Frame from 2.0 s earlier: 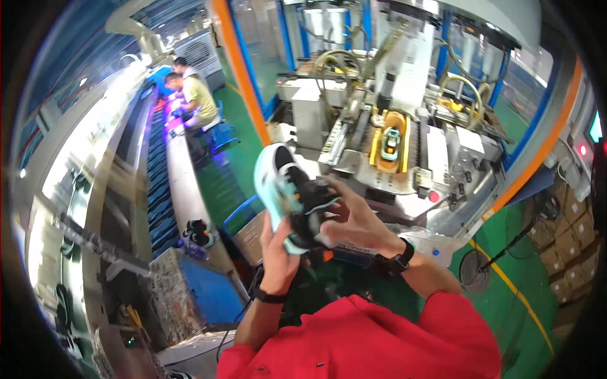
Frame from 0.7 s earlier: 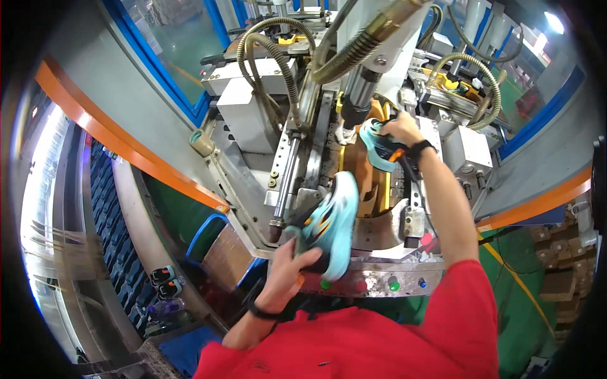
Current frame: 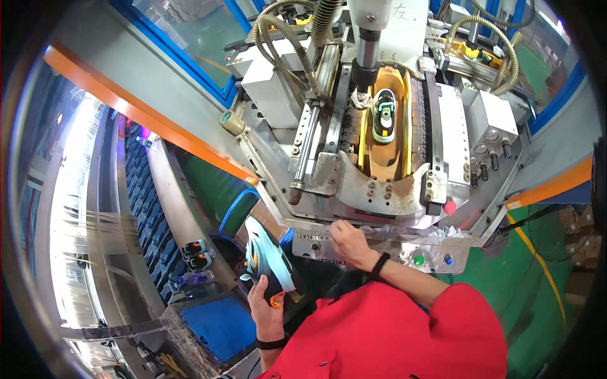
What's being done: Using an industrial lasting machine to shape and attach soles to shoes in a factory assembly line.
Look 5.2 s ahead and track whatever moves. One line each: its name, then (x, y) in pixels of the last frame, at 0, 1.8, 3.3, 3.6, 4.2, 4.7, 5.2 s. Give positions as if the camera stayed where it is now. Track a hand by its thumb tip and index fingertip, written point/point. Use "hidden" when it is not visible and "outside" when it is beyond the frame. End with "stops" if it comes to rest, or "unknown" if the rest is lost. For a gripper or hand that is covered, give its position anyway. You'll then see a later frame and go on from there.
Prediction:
black and mint sneaker: (267, 261) outside outside stops
black and mint sneaker: hidden (101, 326) (122, 373) outside (417, 201) (495, 184) (394, 114)
black and mint sneaker: hidden hidden hidden (392, 109) (392, 109) (385, 107) (328, 198)
left hand: (261, 278)/(263, 272) (296, 376)/(299, 376) outside/(218, 371) outside/(214, 362) (392, 189)/(379, 169) (394, 121)/(377, 111) (316, 225)/(313, 206)
right hand: (333, 236)/(331, 230) (205, 123)/(202, 106) (120, 351)/(104, 362) (176, 358)/(159, 365) (423, 214)/(435, 186) (504, 198)/(519, 182) (395, 100)/(404, 95)

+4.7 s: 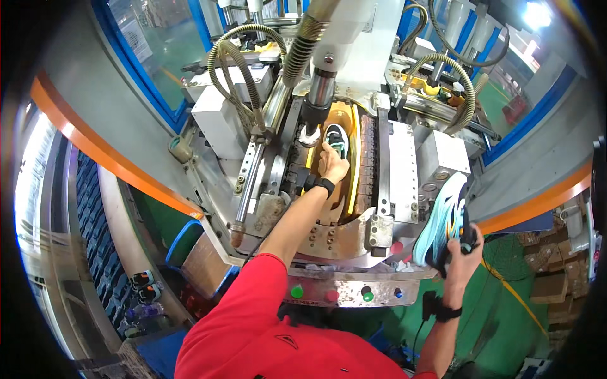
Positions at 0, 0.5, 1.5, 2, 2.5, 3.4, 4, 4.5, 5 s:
black and mint sneaker: (446, 226) (343, 153) (330, 159) (330, 159) (330, 159) hidden hidden hidden hidden
black and mint sneaker: (335, 145) (270, 247) (222, 307) (225, 313) (229, 321) outside outside outside outside
left hand: (342, 160)/(326, 148) (261, 274)/(257, 253) (221, 328)/(216, 316) (226, 330)/(222, 320) (231, 333)/(229, 324) outside/(248, 378) outside outside outside
right hand: (455, 238)/(471, 222) (345, 139)/(355, 133) (283, 278)/(281, 272) (282, 282)/(278, 276) (364, 75)/(388, 58) (262, 314)/(247, 275) unknown

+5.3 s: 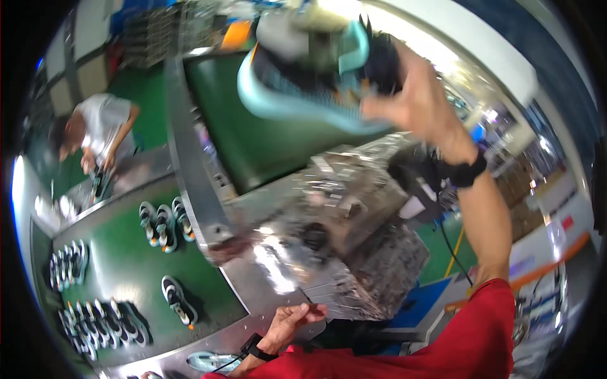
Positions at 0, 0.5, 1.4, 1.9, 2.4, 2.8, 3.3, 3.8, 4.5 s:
black and mint sneaker: (318, 74) (454, 321) outside outside (463, 377) (467, 378) hidden hidden hidden
black and mint sneaker: hidden (512, 373) (474, 378) (489, 377) (478, 345) (450, 369) (316, 362) (185, 297) (180, 288)
black and mint sneaker: hidden hidden hidden hidden hidden hidden (405, 83) (405, 83) (258, 67)
left hand: (307, 308)/(316, 309) (458, 327)/(460, 330) outside/(462, 370) (467, 377)/(462, 375) (440, 347)/(436, 339) (414, 369)/(407, 365) (295, 348)/(290, 349) (200, 301)/(182, 298) (199, 305)/(182, 303)
right hand: (359, 106)/(358, 45) (485, 338)/(494, 320) unknown

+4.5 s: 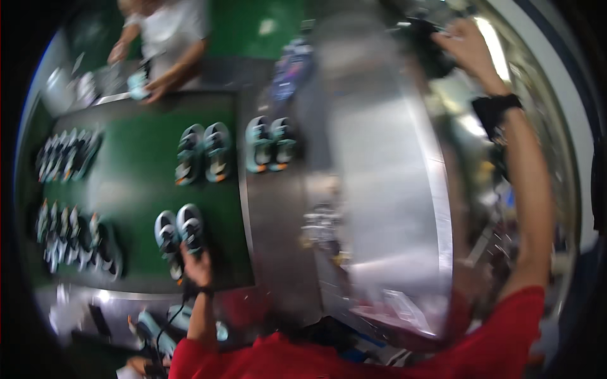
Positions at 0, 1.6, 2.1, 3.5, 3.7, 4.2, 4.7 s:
black and mint sneaker: (424, 45) outside outside outside outside outside hidden
black and mint sneaker: hidden outside outside outside outside outside (299, 319)
left hand: (202, 251)/(184, 241) outside outside outside outside (340, 370)/(335, 368) (262, 256)/(257, 255)
right hand: (433, 34)/(447, 40) outside outside outside (351, 377)/(352, 376) (357, 378)/(361, 377) (507, 292)/(518, 279)

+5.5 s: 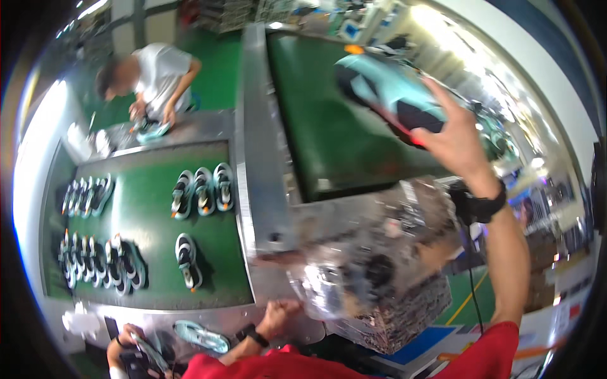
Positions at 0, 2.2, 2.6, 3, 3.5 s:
black and mint sneaker: (391, 95) outside outside outside outside
left hand: (296, 304)/(298, 309) outside outside outside outside
right hand: (423, 134)/(433, 83) outside outside outside unknown

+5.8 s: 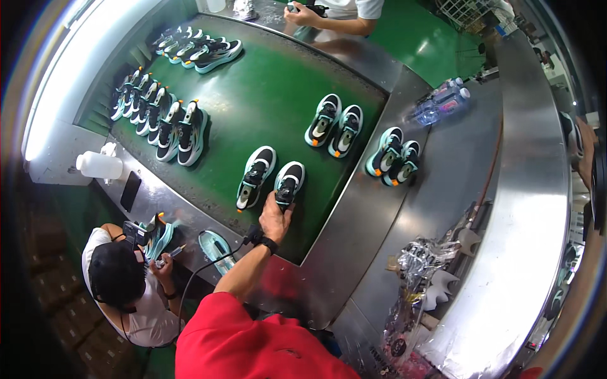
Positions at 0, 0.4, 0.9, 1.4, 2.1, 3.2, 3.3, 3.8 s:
black and mint sneaker: (288, 185) (276, 182) (269, 184) stops
black and mint sneaker: hidden (580, 190) hidden outside outside outside outside outside
left hand: (289, 205)/(275, 192) (275, 205)/(265, 187) (352, 367)/(365, 354) outside outside outside outside outside/(292, 374)
right hand: (578, 143)/(575, 114) (579, 210)/(584, 196) unknown

